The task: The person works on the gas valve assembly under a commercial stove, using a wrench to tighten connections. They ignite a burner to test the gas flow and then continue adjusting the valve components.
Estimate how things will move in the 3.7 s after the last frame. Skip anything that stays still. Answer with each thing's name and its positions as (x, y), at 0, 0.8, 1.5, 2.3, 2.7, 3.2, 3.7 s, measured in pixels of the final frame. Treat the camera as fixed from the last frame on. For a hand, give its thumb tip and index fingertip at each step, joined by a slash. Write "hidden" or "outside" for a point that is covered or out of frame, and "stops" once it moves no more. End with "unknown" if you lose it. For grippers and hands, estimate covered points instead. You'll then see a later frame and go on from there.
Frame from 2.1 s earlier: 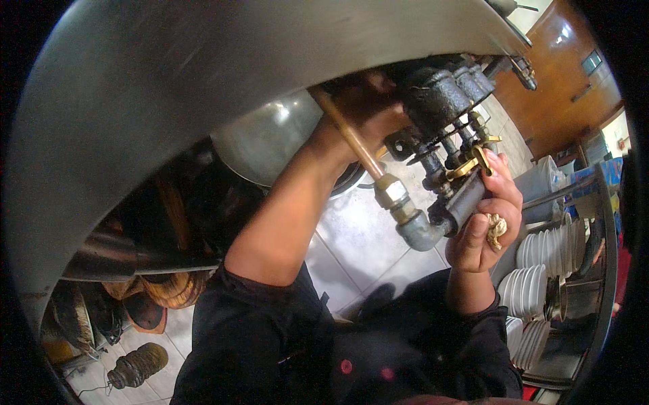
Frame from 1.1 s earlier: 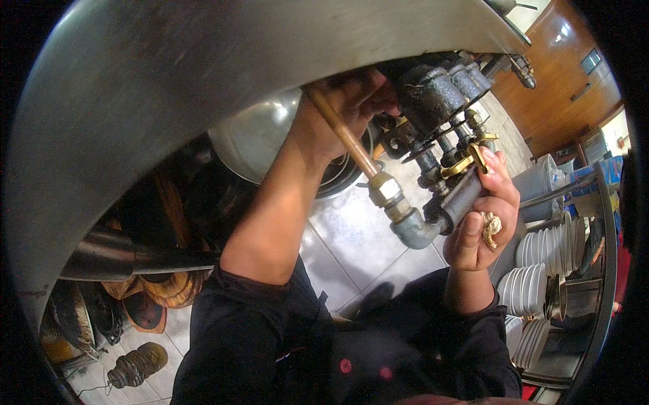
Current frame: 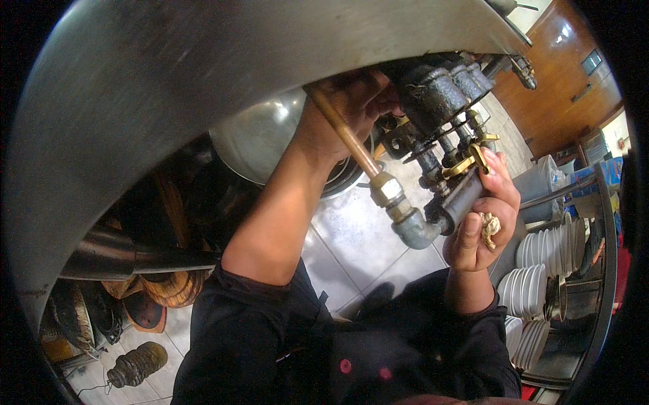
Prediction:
crumpled pale wad: (489, 229) (489, 228) (525, 183) (534, 185) hidden hidden hidden
left hand: (383, 80)/(390, 78) (372, 72)/(385, 70) (339, 67)/(354, 62) (341, 68)/(348, 70) (339, 78)/(342, 77) (299, 124)/(300, 120) (323, 342)/(316, 342)

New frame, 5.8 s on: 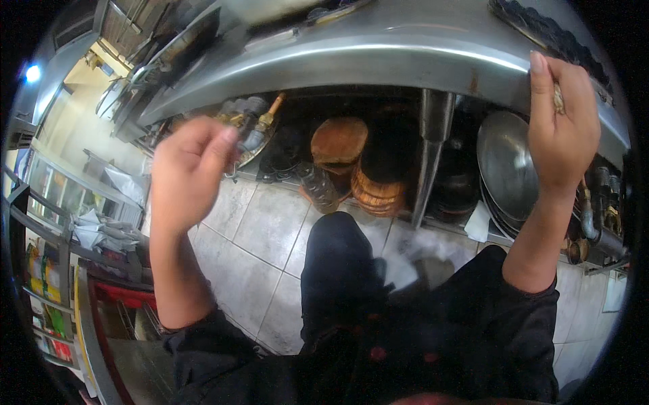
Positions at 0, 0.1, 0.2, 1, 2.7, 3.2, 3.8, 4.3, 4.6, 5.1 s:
crumpled pale wad: (558, 99) (558, 95) (559, 96) hidden hidden hidden hidden (610, 260) stops
thin wire lighting rod: hidden hidden hidden hidden (182, 80) (142, 96) outside hidden hidden (552, 6)
left hand: (227, 126)/(226, 143) (222, 128)/(221, 146) (205, 130)/(207, 150) (91, 167)/(99, 161) (154, 89)/(157, 91) (127, 124)/(124, 123) outside unknown
right hand: (532, 57)/(541, 62) (533, 56)/(543, 62) (535, 58)/(545, 63) (552, 68)/(555, 65) (602, 123)/(609, 114) (547, 74)/(547, 71) unknown

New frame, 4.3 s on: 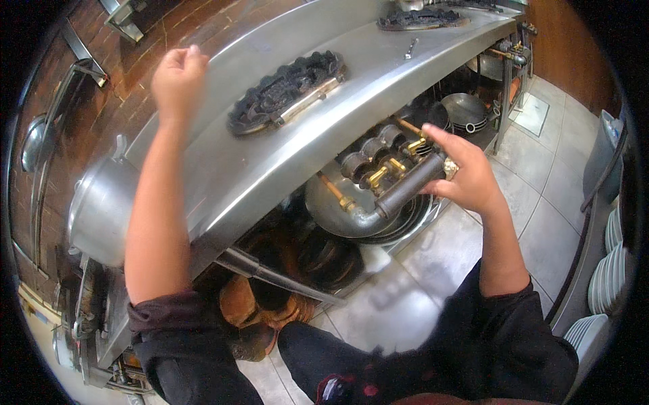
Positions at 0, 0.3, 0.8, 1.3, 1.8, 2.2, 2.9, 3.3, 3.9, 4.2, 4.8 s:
thin wire lighting rod: (238, 63) (246, 76) (252, 83) (251, 85) (248, 85) (239, 80) (227, 70) (224, 105) (152, 202) (191, 232) (200, 213)
left hand: (195, 49)/(197, 58) (202, 67)/(206, 74) (221, 76)/(222, 83) (218, 77)/(219, 82) (213, 76)/(216, 80) (195, 77)/(199, 83) (173, 80)/(178, 84) (94, 193)/(106, 182) (124, 260)/(126, 257) (197, 226)/(186, 214) (362, 177)/(365, 165)
right hand: (427, 183)/(430, 127) (436, 166)/(431, 131) (433, 165)/(429, 131) (430, 164)/(428, 129) (433, 165)/(430, 130) (429, 166)/(426, 131) stops

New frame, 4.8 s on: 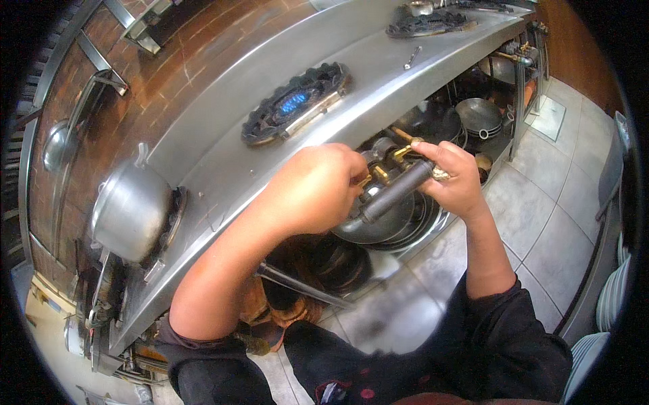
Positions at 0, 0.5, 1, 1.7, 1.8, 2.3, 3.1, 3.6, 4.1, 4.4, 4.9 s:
left hand: (351, 189)/(355, 178) (352, 190)/(365, 184) (403, 159)/(403, 148) (403, 212)/(412, 192) (395, 265)/(401, 250) (382, 331)/(377, 327) stops

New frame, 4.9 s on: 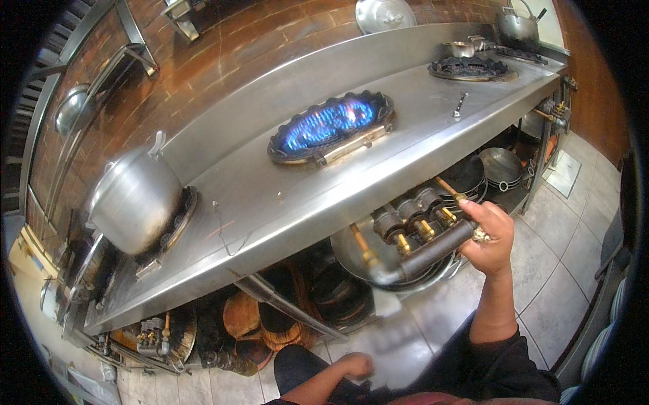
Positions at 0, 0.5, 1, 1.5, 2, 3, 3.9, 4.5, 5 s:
left hand: (374, 371)/(368, 366) (373, 368)/(366, 365) (348, 334)/(347, 329) (341, 268)/(339, 254) (319, 194)/(313, 188) (381, 255)/(374, 235) (403, 244)/(392, 235) (450, 216)/(433, 205) (454, 209)/(428, 205)

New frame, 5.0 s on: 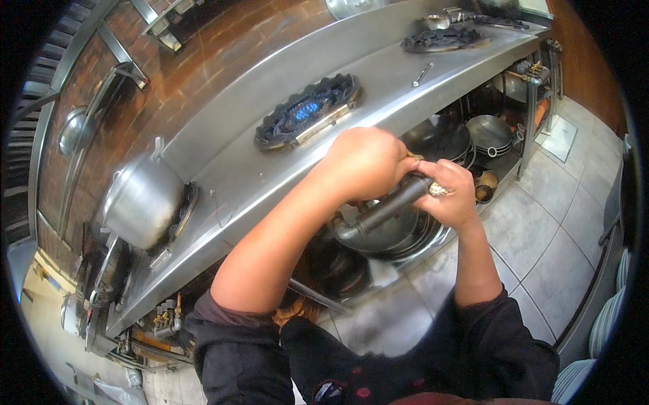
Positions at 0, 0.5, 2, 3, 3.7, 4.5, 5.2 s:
crumpled pale wad: (437, 189) (441, 189) (442, 191) (449, 198) (451, 190) (468, 184) (482, 187)
brass valve lever: hidden (404, 168) (405, 172) (406, 182) stops
left hand: (410, 167)/(387, 165) (347, 201)/(336, 192) (385, 198)/(384, 187) (390, 208)/(387, 197) (229, 162)/(224, 152) (207, 215)/(206, 214) (145, 212)/(145, 210)
right hand: (416, 198)/(418, 167) (421, 198)/(421, 169) (422, 202)/(423, 176) (426, 218)/(427, 188) (429, 214)/(426, 174) (446, 203)/(443, 165) (459, 203)/(458, 174)

